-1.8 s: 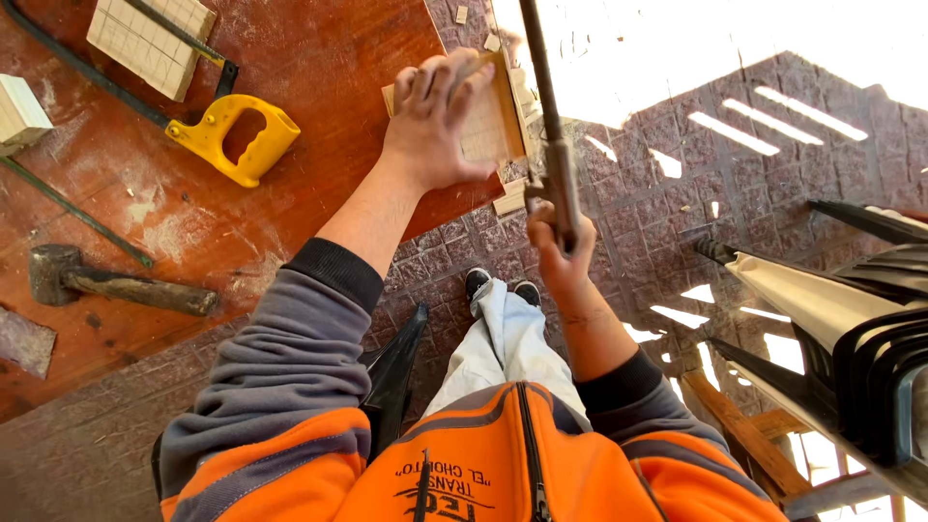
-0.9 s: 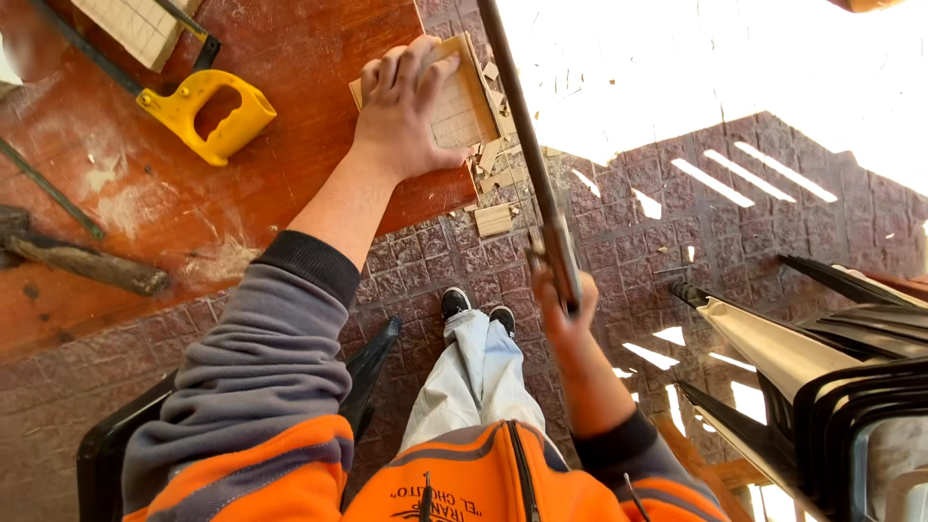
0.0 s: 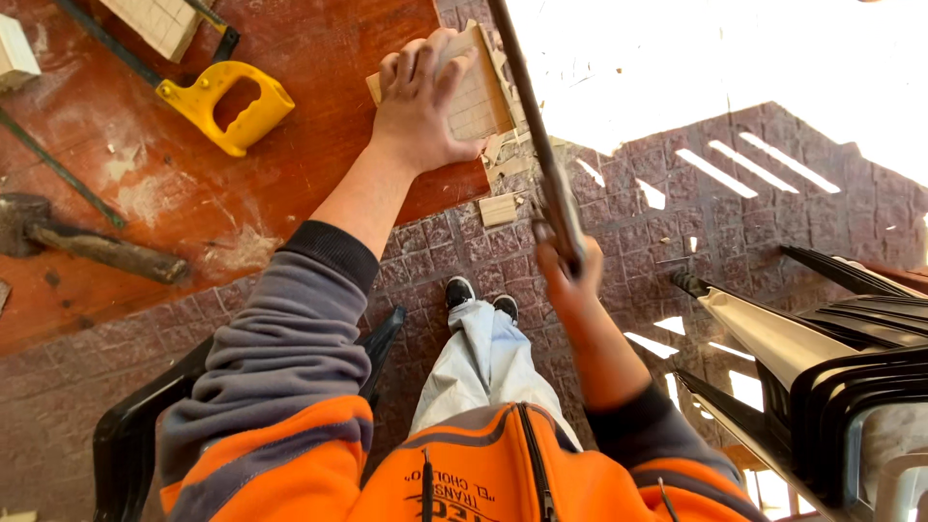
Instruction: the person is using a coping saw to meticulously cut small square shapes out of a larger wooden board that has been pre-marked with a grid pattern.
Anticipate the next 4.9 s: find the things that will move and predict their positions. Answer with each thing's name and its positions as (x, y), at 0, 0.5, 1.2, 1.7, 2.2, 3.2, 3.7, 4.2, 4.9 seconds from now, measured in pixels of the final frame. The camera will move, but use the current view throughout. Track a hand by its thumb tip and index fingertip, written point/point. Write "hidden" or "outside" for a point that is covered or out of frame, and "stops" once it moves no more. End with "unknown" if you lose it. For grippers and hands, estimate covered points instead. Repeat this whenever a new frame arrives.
large metal-framed hacksaw: (536, 128) (530, 96) (534, 98) (541, 112) (546, 76) (519, 30) (561, 68) (555, 98) (569, 133)
right hand: (554, 254)/(555, 275) (535, 210)/(540, 231) (531, 201)/(535, 227) (541, 222)/(540, 237) (523, 183)/(525, 195) (532, 173)/(531, 185) (546, 198)/(551, 210) (542, 201)/(550, 211) (534, 229)/(550, 234)

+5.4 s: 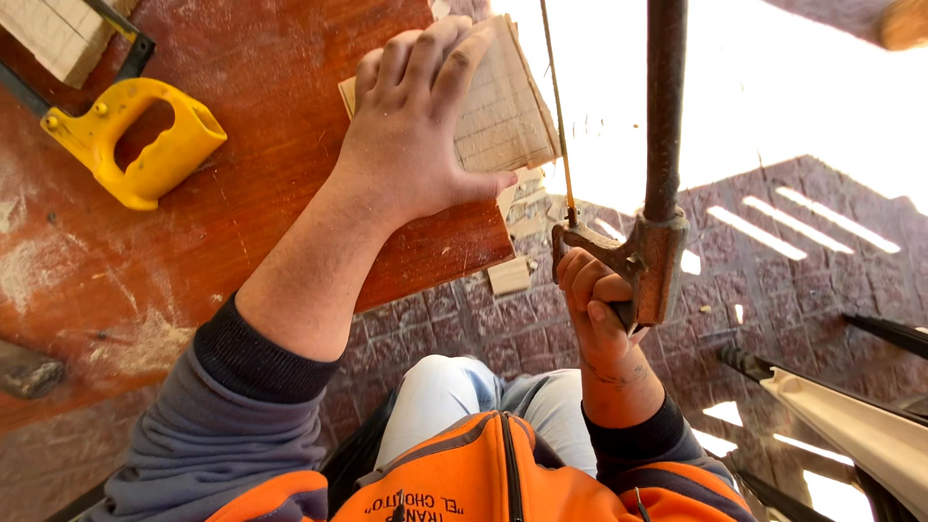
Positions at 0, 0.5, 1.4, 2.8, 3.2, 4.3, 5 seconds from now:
large metal-framed hacksaw: (663, 138) (656, 170) (641, 193) (666, 224) (655, 216) (605, 127) (637, 134)
grid-marked wooden board with notched corner: (467, 110) (467, 126) stops
left hand: (512, 182)/(485, 33) (512, 187)/(489, 44) (515, 181)/(493, 50) (521, 170)/(480, 85) (527, 170)/(470, 109) (501, 178)/(468, 74) (506, 181)/(478, 74)
right hand: (589, 307)/(594, 316) (568, 321)/(580, 317) (574, 308)/(587, 308) (598, 316)/(608, 327) (598, 282)/(607, 294) (578, 291)/(578, 308) (574, 298)/(573, 306)

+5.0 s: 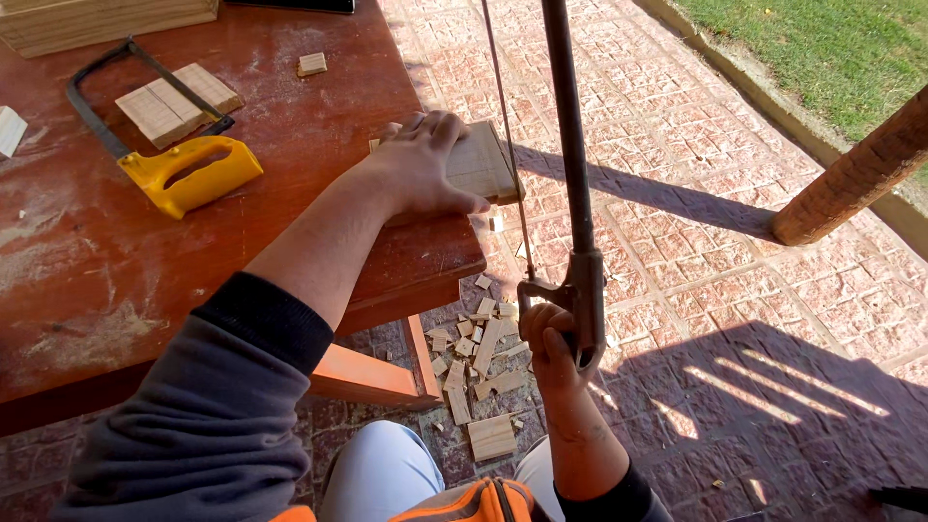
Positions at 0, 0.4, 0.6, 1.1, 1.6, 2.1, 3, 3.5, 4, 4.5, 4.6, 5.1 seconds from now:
large metal-framed hacksaw: (574, 160) (580, 183) (576, 152) (583, 155) (573, 166) (568, 170) (587, 169) (587, 190) (583, 185) (605, 58) (634, 29) outside
grid-marked wooden board with notched corner: (452, 168) (448, 158) (453, 163) (451, 161) (453, 170) (452, 169) (450, 163) (447, 152) (445, 149) (458, 125) (443, 120) (423, 131)
left hand: (478, 210)/(459, 138) (477, 192)/(457, 123) (476, 202)/(460, 134) (478, 203)/(460, 136) (473, 214)/(466, 140) (478, 205)/(465, 134) (478, 203)/(462, 132) (472, 185)/(454, 119) (480, 195)/(455, 121) (459, 134)/(465, 133) (453, 95)/(462, 107) (435, 73)/(447, 91)
right hand: (544, 318)/(545, 336) (551, 339)/(562, 354) (540, 292)/(552, 303) (532, 282)/(542, 291) (518, 266)/(528, 279) (522, 290)/(532, 308) (534, 304)/(546, 314) (525, 296)/(532, 306) (546, 311)/(557, 323) (609, 276)/(623, 304) (641, 251)/(654, 284) (651, 114)/(668, 152)

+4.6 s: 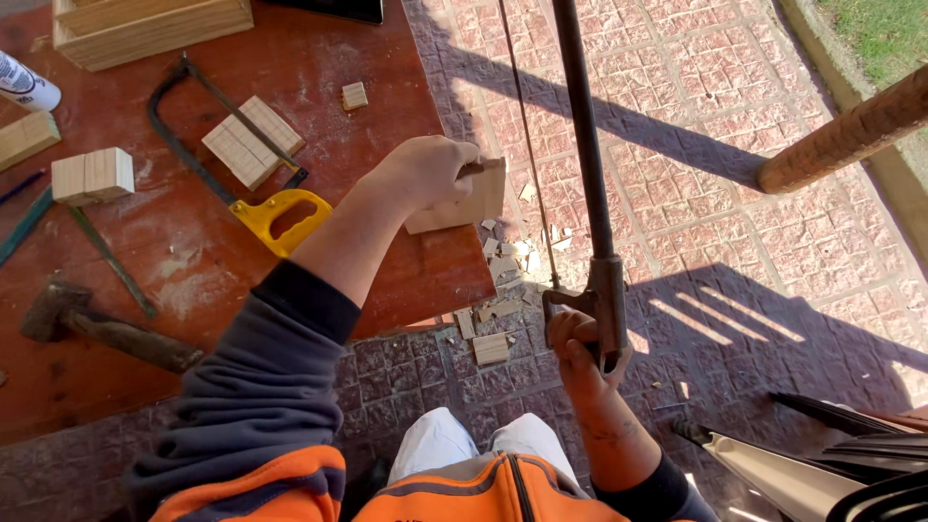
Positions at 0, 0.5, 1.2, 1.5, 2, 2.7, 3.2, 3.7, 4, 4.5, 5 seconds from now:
large metal-framed hacksaw: (590, 174) (584, 119) (503, 139) (505, 152) (547, 118) (529, 166) (516, 175) (521, 142) (507, 97) (486, 96) (498, 112)
grid-marked wooden board with notched corner: (457, 199) (440, 187) (446, 184) (446, 186) (457, 159) (440, 201) (442, 196) (445, 199) (449, 196) (452, 211) (451, 207)
left hand: (464, 187)/(470, 180) (448, 139)/(457, 139) (455, 191)/(451, 138) (461, 213)/(447, 141) (453, 175)/(460, 137) (469, 246)/(461, 171) (483, 240)/(461, 161) (483, 245)/(467, 157) (482, 238)/(471, 152) (477, 257)/(478, 168) (477, 249)/(475, 168)
right hand: (565, 343)/(571, 354) (577, 281)/(583, 302) (504, 263)/(509, 284) (500, 272)/(509, 292) (543, 271)/(551, 294) (539, 304)/(551, 326) (534, 304)/(540, 315) (548, 270)/(551, 287) (526, 187)/(529, 201) (486, 166)/(490, 171) (498, 204)/(501, 207)

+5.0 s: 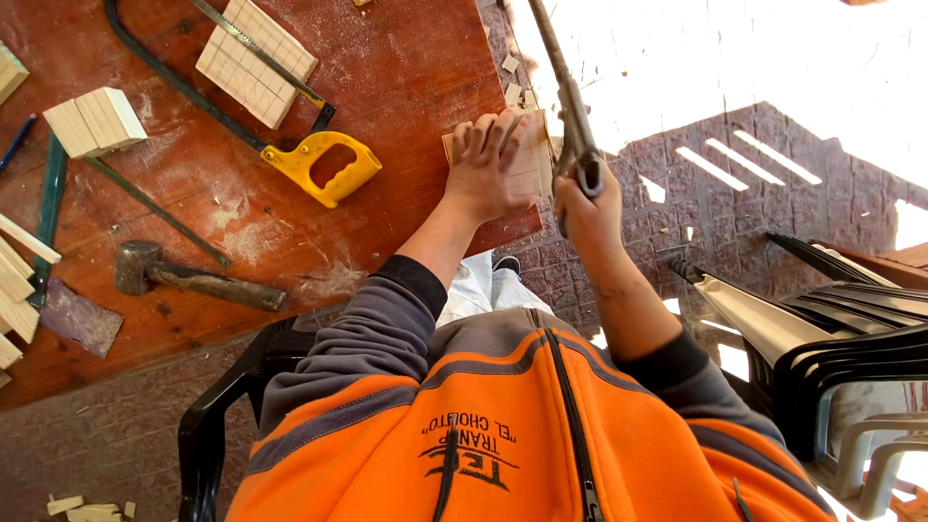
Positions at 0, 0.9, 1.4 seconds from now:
large metal-framed hacksaw: (564, 80) (565, 109) (592, 176)
right hand: (558, 181)/(561, 186) (566, 206)/(569, 216) (596, 287)/(592, 299)

